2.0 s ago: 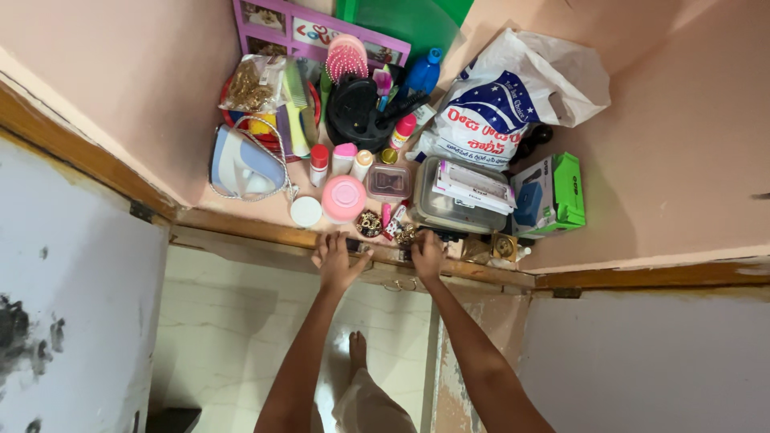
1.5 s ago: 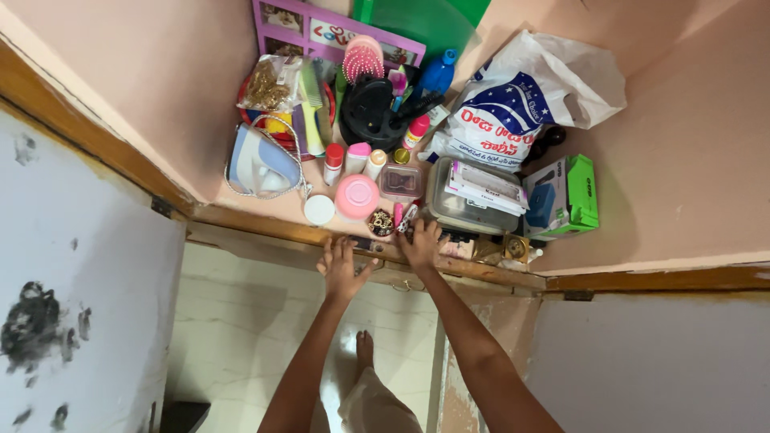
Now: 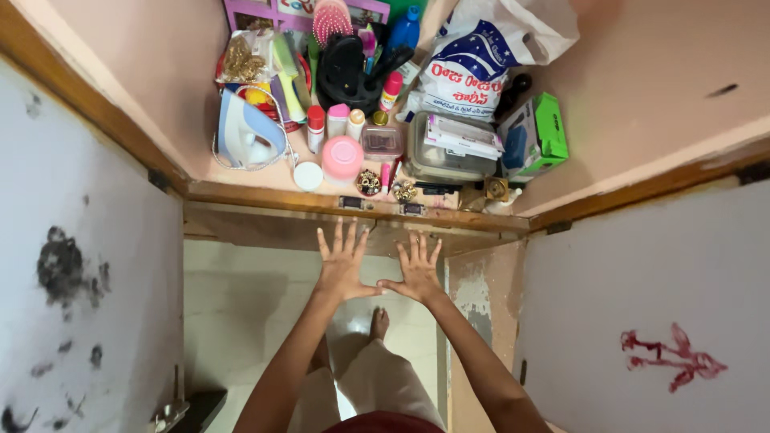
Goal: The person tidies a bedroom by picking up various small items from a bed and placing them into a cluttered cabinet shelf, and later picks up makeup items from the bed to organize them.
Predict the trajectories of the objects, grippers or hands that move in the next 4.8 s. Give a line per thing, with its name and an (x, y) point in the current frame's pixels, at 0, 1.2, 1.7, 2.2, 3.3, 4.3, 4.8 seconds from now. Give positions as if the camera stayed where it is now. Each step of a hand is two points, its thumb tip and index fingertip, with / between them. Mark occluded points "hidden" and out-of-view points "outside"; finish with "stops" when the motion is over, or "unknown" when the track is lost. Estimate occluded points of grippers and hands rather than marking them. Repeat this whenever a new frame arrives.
left hand: (379, 296)/(364, 229) outside outside outside outside outside outside
right hand: (379, 287)/(401, 242) outside outside outside outside outside outside

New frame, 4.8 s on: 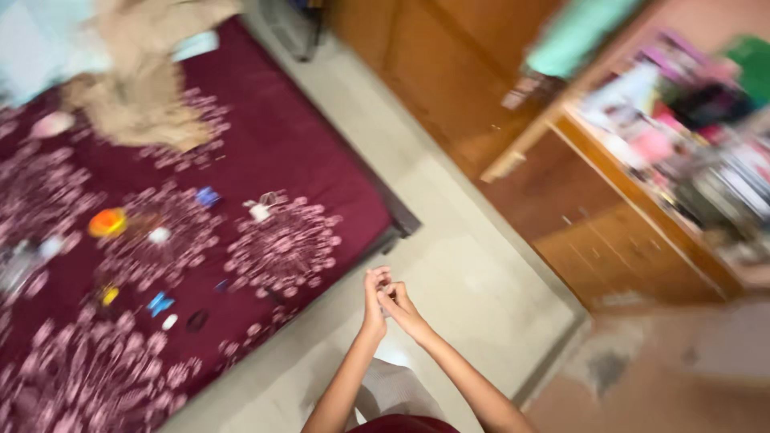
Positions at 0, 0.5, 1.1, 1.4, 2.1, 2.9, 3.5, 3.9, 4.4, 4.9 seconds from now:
small round white-topped lid: (385, 290) (491, 307) (630, 293) (669, 258) (690, 192) (680, 185) (673, 189) (673, 189) (673, 189) hidden
left hand: (371, 275)/(386, 272) (482, 279)/(490, 282) (595, 257)/(592, 263) (623, 223)/(621, 230) (620, 167)/(616, 173) (631, 163)/(628, 173) (661, 195)/(646, 158) (636, 185)/(625, 156) (591, 195)/(574, 166) (469, 257)/(437, 240)
right hand: (382, 295)/(387, 293) (495, 309)/(501, 300) (623, 290)/(640, 284) (663, 253)/(685, 251) (682, 184)/(705, 184) (674, 177)/(691, 185) (653, 209)/(666, 191) (646, 201)/(654, 174) (604, 201)/(610, 170) (485, 246)/(470, 219)

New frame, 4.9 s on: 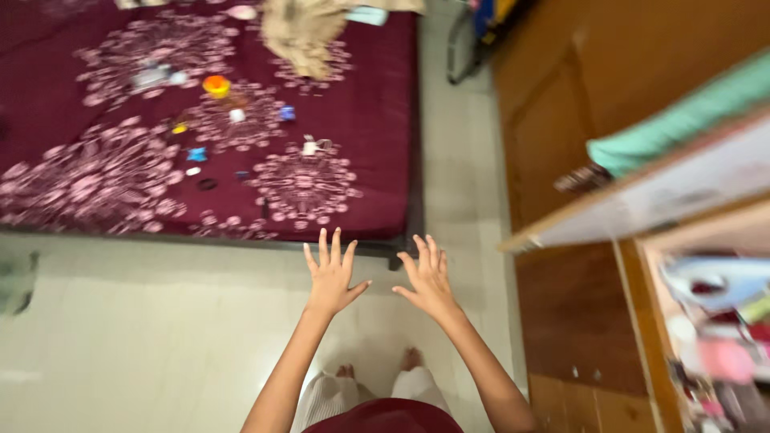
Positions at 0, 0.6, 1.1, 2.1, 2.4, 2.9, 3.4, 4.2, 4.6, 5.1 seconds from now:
left hand: (370, 283)/(353, 240) (258, 230)/(224, 203) (217, 170)/(186, 147) (164, 114)/(149, 97) (158, 112)/(141, 97) (167, 116)/(152, 106) (176, 101)/(164, 87) (179, 113)/(166, 103) (194, 99)/(190, 109) (194, 104)/(196, 106)
right hand: (394, 290)/(401, 254) (288, 210)/(278, 185) (253, 162)/(243, 144) (225, 131)/(231, 125) (209, 105)/(217, 98) (218, 100)/(227, 107) (226, 113)/(228, 107) (229, 113)/(235, 110) (222, 100)/(227, 99) (210, 85)/(221, 87)

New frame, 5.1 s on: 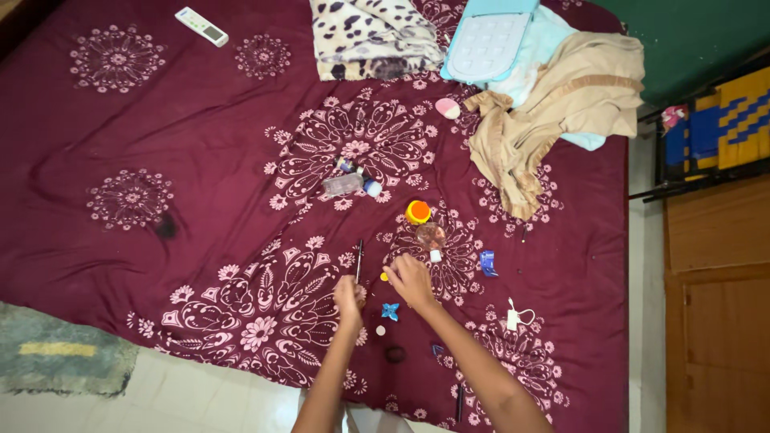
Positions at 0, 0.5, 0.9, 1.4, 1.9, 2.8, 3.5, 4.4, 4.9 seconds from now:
black and pink makeup pencil: (359, 262) (358, 263) (372, 293) (395, 343) (433, 400) outside outside outside outside
short black makeup tube: (458, 403) (458, 403) (458, 403) (458, 403) (458, 403) (458, 403) (458, 403) outside outside
left hand: (351, 275)/(353, 281) (289, 323)/(296, 331) (303, 328)/(306, 336) (372, 316)/(378, 327) (424, 367)/(428, 382) outside outside outside outside
right hand: (385, 269)/(396, 271) (345, 302)/(351, 280) (347, 294)/(362, 304) (425, 363)/(432, 379) outside outside outside outside outside

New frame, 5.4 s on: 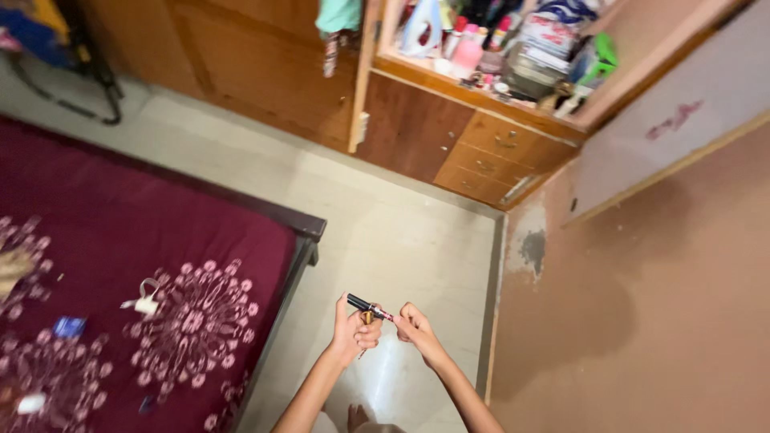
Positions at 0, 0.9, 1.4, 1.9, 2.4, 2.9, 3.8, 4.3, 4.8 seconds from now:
black and pink makeup pencil: (378, 312) (460, 186) (513, 144) (514, 101) (517, 77) (546, 53) (551, 63) (542, 64) (548, 58)
short black makeup tube: (360, 304) (457, 170) (522, 117) (518, 75) (523, 56) (555, 34) (560, 41) (552, 41) hidden
bunch of gold hair clips: (367, 318) (446, 199) (507, 152) (504, 111) (509, 91) hidden hidden hidden hidden
left hand: (344, 291)/(377, 310) (436, 178)/(451, 198) (499, 136)/(506, 152) (499, 99)/(504, 110) (507, 80)/(506, 92) (543, 69)/(530, 83) (493, 59)/(491, 71) stops
right hand: (397, 316)/(407, 323) (459, 200)/(454, 209) (517, 153)/(508, 160) (515, 105)/(504, 112) (522, 82)/(511, 90) (547, 62)/(534, 70) (562, 62)/(552, 64) (551, 49)/(549, 62) (541, 56)/(555, 60)

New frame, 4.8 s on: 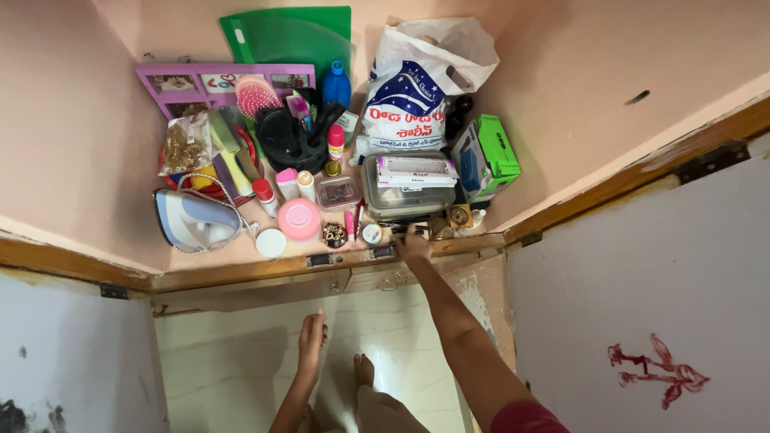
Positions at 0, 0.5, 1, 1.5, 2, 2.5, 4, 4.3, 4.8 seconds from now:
bunch of gold hair clips: hidden hidden hidden hidden hidden hidden (404, 271) (399, 252) (374, 263)
left hand: (320, 313)/(326, 323) (320, 306)/(324, 315) (308, 295)/(316, 304) (308, 294)/(317, 305) (305, 298)/(315, 308) (304, 299)/(312, 310) (406, 285)/(398, 281) (391, 245)/(389, 243) (361, 248)/(365, 250)
right hand: (390, 236)/(412, 227) (378, 241)/(393, 224) (395, 240)/(408, 222) (384, 237)/(386, 224) (389, 235)/(392, 215) (395, 241)/(391, 226) (420, 248)/(410, 256) (413, 228)/(397, 235) (378, 244)/(387, 235)

